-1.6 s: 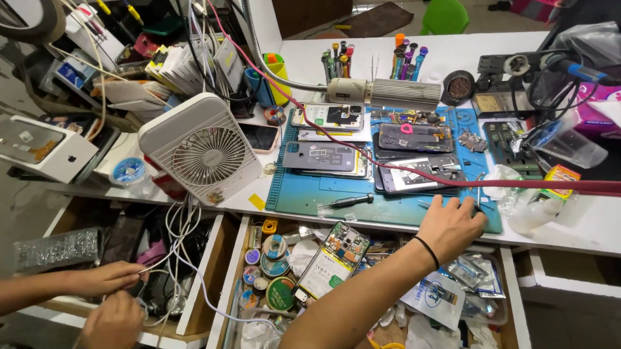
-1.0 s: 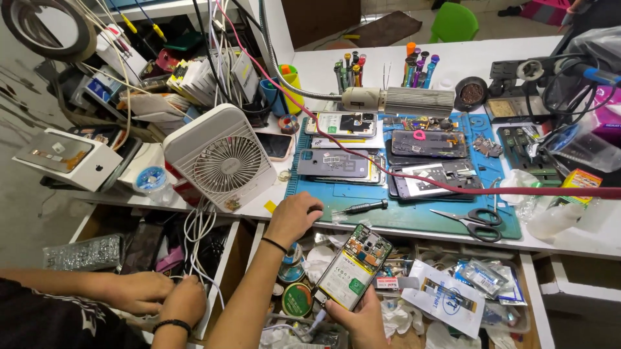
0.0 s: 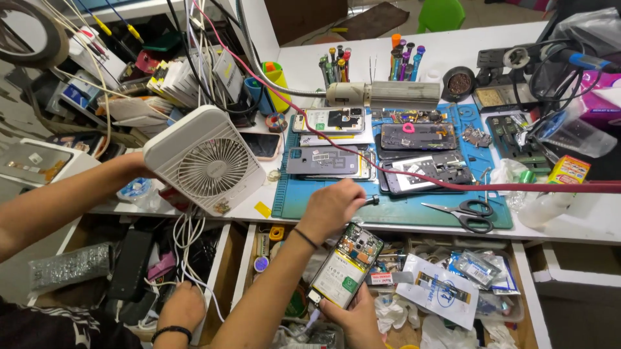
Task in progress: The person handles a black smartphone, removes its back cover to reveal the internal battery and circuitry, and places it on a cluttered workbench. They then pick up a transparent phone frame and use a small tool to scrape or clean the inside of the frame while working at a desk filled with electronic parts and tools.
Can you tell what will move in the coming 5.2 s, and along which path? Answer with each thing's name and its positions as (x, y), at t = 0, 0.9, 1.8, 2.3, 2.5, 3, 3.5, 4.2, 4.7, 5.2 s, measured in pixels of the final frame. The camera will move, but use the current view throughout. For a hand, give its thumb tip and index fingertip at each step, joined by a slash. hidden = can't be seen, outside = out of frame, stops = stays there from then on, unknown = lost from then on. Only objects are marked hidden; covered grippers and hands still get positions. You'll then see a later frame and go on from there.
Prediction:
opened smartphone with exposed battery: (347, 265) (352, 270) (357, 276) (364, 250) (365, 234) (343, 207) (340, 206) stops
small black screwdriver: (368, 202) hidden (435, 214) (424, 212) stops
pale lavender charging cable: (311, 320) (309, 321) (316, 307) (319, 299) (316, 275) (292, 225) hidden hidden (286, 210) (282, 213)
left hand: (366, 201)/(361, 205) (374, 194)/(384, 204) (409, 207)/(406, 213) (332, 222)/(327, 205) (314, 299)/(306, 258) (299, 245)/(292, 189) (301, 231)/(309, 191) (308, 226)/(310, 187) (285, 217)/(288, 195) (292, 250)/(298, 228)
right hand: (321, 299)/(339, 278) (323, 300)/(340, 280) (321, 299)/(340, 277) (336, 282)/(354, 266) (332, 263)/(351, 249) (302, 216)/(327, 217) (296, 213)/(323, 215) (319, 225)/(318, 227) (322, 246)/(313, 236) (320, 258)/(309, 225)

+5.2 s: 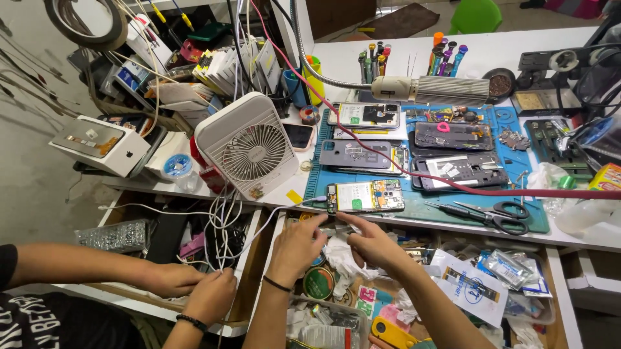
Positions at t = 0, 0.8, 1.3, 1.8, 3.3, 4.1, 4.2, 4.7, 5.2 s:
transparent phone frame: hidden hidden hidden hidden hidden hidden hidden (401, 207) (424, 249)
left hand: (323, 236)/(328, 216) (317, 196)/(319, 194) (325, 221)/(334, 193) (314, 219)/(332, 193) (355, 140)/(372, 117) (370, 121)/(390, 88) (377, 118)/(390, 84) (388, 238)/(386, 173) (415, 276)/(414, 214)
right hand: (350, 244)/(339, 214) (392, 265)/(380, 251) (391, 265)/(382, 253) (392, 265)/(384, 253) (369, 289)/(359, 272) (364, 312)/(355, 282) (364, 298)/(355, 281) (434, 246)/(428, 234) (476, 218)/(481, 215)

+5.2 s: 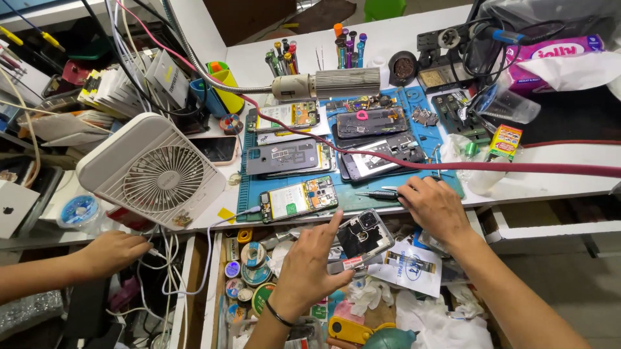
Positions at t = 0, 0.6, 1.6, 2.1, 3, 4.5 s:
transparent phone frame: (354, 242) (333, 236) (324, 233) (327, 233) (329, 234) (320, 230)
small black screwdriver: (383, 195) (410, 258) (413, 265) (413, 265) (407, 264) (545, 254)
black-handled scissors: (422, 191) (422, 191) (456, 212) (545, 180) (544, 172) hidden
left hand: (352, 271)/(339, 211) (333, 269)/(308, 210) (327, 266)/(296, 209) (329, 268)/(299, 211) (333, 271)/(302, 211) (324, 266)/(286, 208)
right hand: (401, 199)/(405, 195) (431, 260)/(429, 248) (450, 241)/(456, 206) (552, 203)/(552, 175) (437, 263)/(417, 256) (533, 296)/(541, 294)

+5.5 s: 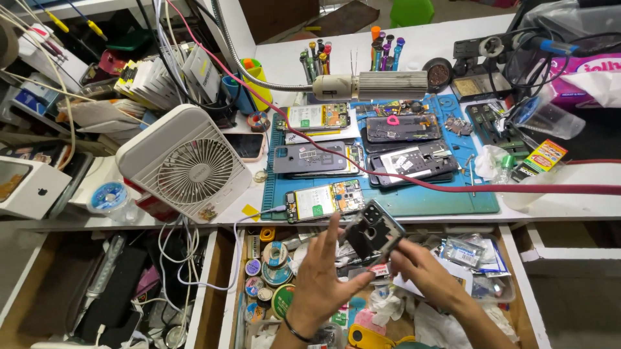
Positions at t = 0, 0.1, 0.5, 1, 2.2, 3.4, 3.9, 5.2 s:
transparent phone frame: (364, 240) (375, 244) (398, 256) (457, 252) (487, 244) (425, 250) (390, 235) (385, 235)
crumpled white tissue: (302, 256) (302, 256) (302, 256) (322, 247) (315, 239) hidden hidden hidden
left hand: (374, 277)/(333, 214) (385, 281)/(344, 217) (408, 293)/(356, 227) (330, 275)/(340, 237) (298, 249)/(299, 241) (418, 297)/(396, 237) (360, 252)/(382, 242) (354, 257)/(381, 241)
right hand: (394, 258)/(377, 261) (388, 283)/(364, 277) (400, 296)/(372, 242) (468, 257)/(428, 223) (522, 255)/(463, 215) (460, 250)/(404, 228) (447, 243)/(405, 225) (460, 230)/(426, 219)

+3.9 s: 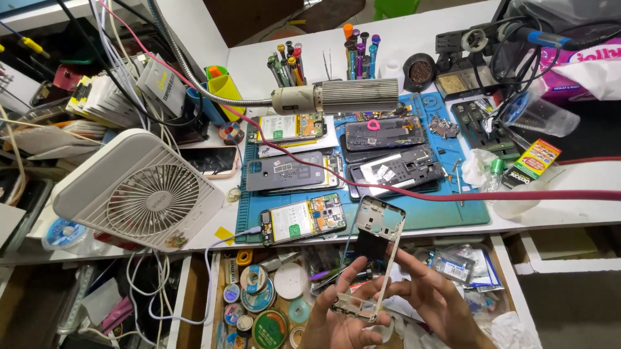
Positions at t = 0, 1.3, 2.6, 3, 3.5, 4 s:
transparent phone frame: (370, 259) (366, 258) (366, 257) (364, 259) (370, 259) (387, 273)
left hand: (337, 282)/(364, 263) (331, 288)/(364, 263) (335, 293)/(359, 260) (332, 296)/(356, 259) (339, 297)/(357, 259) (349, 308)/(374, 272)
right hand: (430, 271)/(386, 246) (446, 249)/(411, 235) (423, 282)/(408, 258) (416, 283)/(420, 258) (411, 275)/(422, 253) (438, 252)/(443, 235)

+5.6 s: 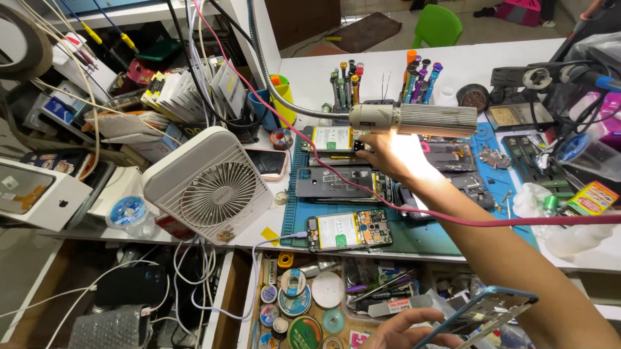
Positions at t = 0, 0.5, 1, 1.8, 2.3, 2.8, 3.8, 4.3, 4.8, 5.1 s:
transparent phone frame: hidden hidden hidden (439, 288) (455, 295) (421, 276) (435, 288) (431, 291) (433, 290) (440, 290)
right hand: (360, 156)/(361, 136) (341, 178)/(342, 166) (360, 196)/(373, 183) (493, 294)/(470, 252) (472, 315)/(434, 268) (452, 298)/(431, 271) (446, 300)/(427, 294) (444, 301)/(432, 291) (436, 305)/(422, 298) (437, 309)/(424, 299)

